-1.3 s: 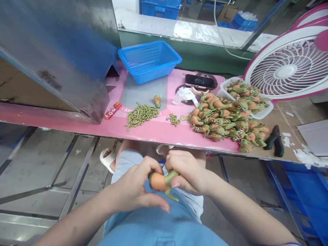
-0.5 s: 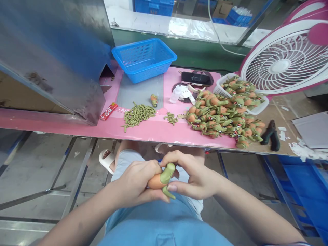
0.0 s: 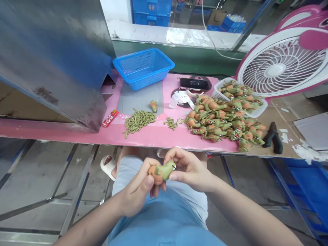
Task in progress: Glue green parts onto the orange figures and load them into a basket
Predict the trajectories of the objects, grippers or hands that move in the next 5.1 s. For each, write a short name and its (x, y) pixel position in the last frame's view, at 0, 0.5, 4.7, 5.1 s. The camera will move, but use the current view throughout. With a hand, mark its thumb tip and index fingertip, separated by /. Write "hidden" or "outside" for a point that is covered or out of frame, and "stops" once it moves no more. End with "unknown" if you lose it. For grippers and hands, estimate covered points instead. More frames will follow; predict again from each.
orange and green toy figure: (161, 172) (144, 157) (151, 176) (131, 156)
translucent glue bottle: (175, 101) (175, 101) hidden (189, 138)
left hand: (151, 176)/(161, 174) (143, 160)/(141, 152) (149, 180)/(153, 168) (127, 155)/(130, 153)
right hand: (167, 178)/(167, 166) (174, 112)/(182, 105) unknown

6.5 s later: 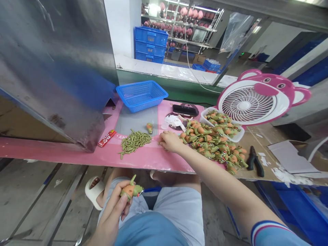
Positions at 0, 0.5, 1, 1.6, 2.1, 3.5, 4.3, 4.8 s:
orange and green toy figure: (132, 191) (144, 195) (146, 199) (148, 202) (150, 201) (150, 193) (192, 144) (204, 139)
left hand: (126, 190)/(130, 185) (134, 189)/(144, 187) (139, 190)/(146, 193) (143, 188)/(147, 196) (148, 187)/(147, 197) (146, 197)/(155, 177) (150, 181)/(150, 157) (145, 133)/(152, 131)
right hand: (161, 142)/(161, 141) (148, 185)/(141, 184) (149, 189)/(142, 189) (147, 190)/(148, 193) (149, 189)/(150, 194) (154, 204)/(157, 189) (192, 150)/(193, 150) (201, 140)/(203, 137)

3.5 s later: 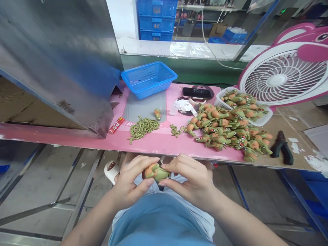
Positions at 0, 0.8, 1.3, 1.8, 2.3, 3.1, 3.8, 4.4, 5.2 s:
orange and green toy figure: (156, 173) (203, 127) (219, 123) hidden hidden hidden hidden hidden hidden
orange and green toy figure: (157, 114) (157, 114) (157, 111) (156, 103) (152, 151) (158, 196) (159, 195) (158, 196) (155, 189)
translucent glue bottle: (175, 108) (175, 108) (175, 108) (175, 108) (180, 123) (187, 152) (203, 217) (203, 215) (192, 200)
left hand: (153, 177)/(161, 159) (158, 164)/(157, 141) (152, 119)/(160, 116) (160, 106)/(159, 109) (160, 151)/(154, 136) (162, 202)/(166, 179) (161, 204)/(167, 179) (160, 203)/(167, 179) (156, 193)/(160, 173)
right hand: (160, 183)/(164, 170) (203, 134)/(204, 134) (215, 124)/(217, 121) (176, 110)/(184, 99) (175, 123)/(176, 121) unknown

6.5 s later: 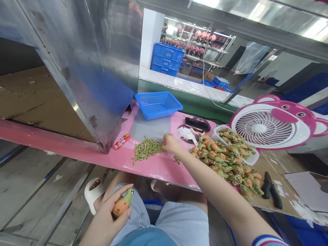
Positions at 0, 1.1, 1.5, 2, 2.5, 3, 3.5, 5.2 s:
orange and green toy figure: (123, 203) (167, 242) (169, 243) outside outside outside outside hidden
long curved green toy limb: (162, 145) outside outside outside (175, 244) outside outside hidden
left hand: (129, 205)/(131, 187) outside/(174, 219) outside/(178, 224) outside/(181, 230) outside outside outside (113, 170)/(123, 175)
right hand: (164, 145)/(163, 143) outside outside outside (186, 226)/(192, 245) (175, 236)/outside (176, 237)/outside unknown

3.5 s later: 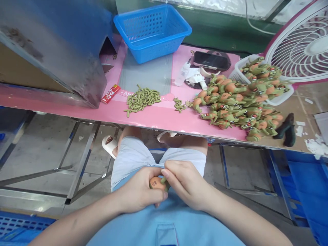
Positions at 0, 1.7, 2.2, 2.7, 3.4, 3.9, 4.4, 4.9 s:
orange and green toy figure: (159, 184) hidden (141, 162) (149, 163) (149, 162) (150, 162) (152, 159) (152, 159)
translucent glue bottle: (182, 74) hidden hidden hidden (200, 194) (197, 193) (194, 177) (193, 168)
long curved green toy limb: (164, 180) hidden (147, 152) (158, 155) (159, 156) (158, 156) (159, 152) (159, 152)
left hand: (164, 195)/(165, 190) (89, 120)/(108, 125) (131, 146)/(144, 157) (140, 148)/(151, 157) (143, 151)/(154, 157) (143, 150)/(153, 158) (144, 148)/(152, 155) (144, 149)/(153, 154)

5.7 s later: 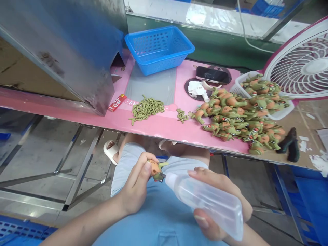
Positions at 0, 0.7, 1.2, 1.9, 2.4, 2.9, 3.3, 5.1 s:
orange and green toy figure: (156, 170) (156, 170) (156, 170) (156, 171) (157, 173) (156, 171) (134, 147) hidden
translucent glue bottle: (205, 200) (205, 202) (205, 203) (204, 201) (205, 201) (202, 198) (199, 149) (187, 86)
long curved green toy limb: (163, 164) (164, 164) (163, 164) (164, 165) (165, 167) (164, 164) (140, 139) hidden
left hand: (148, 160)/(157, 164) (148, 160)/(157, 165) (149, 159)/(158, 163) (149, 160)/(157, 166) (150, 160)/(159, 166) (150, 158)/(158, 165) (130, 136)/(135, 143) unknown
right hand: (204, 210)/(195, 178) (199, 210)/(194, 181) (198, 208)/(194, 181) (197, 206)/(193, 179) (197, 205)/(196, 177) (195, 208)/(193, 177) (195, 150)/(202, 144) (179, 118)/(176, 119)

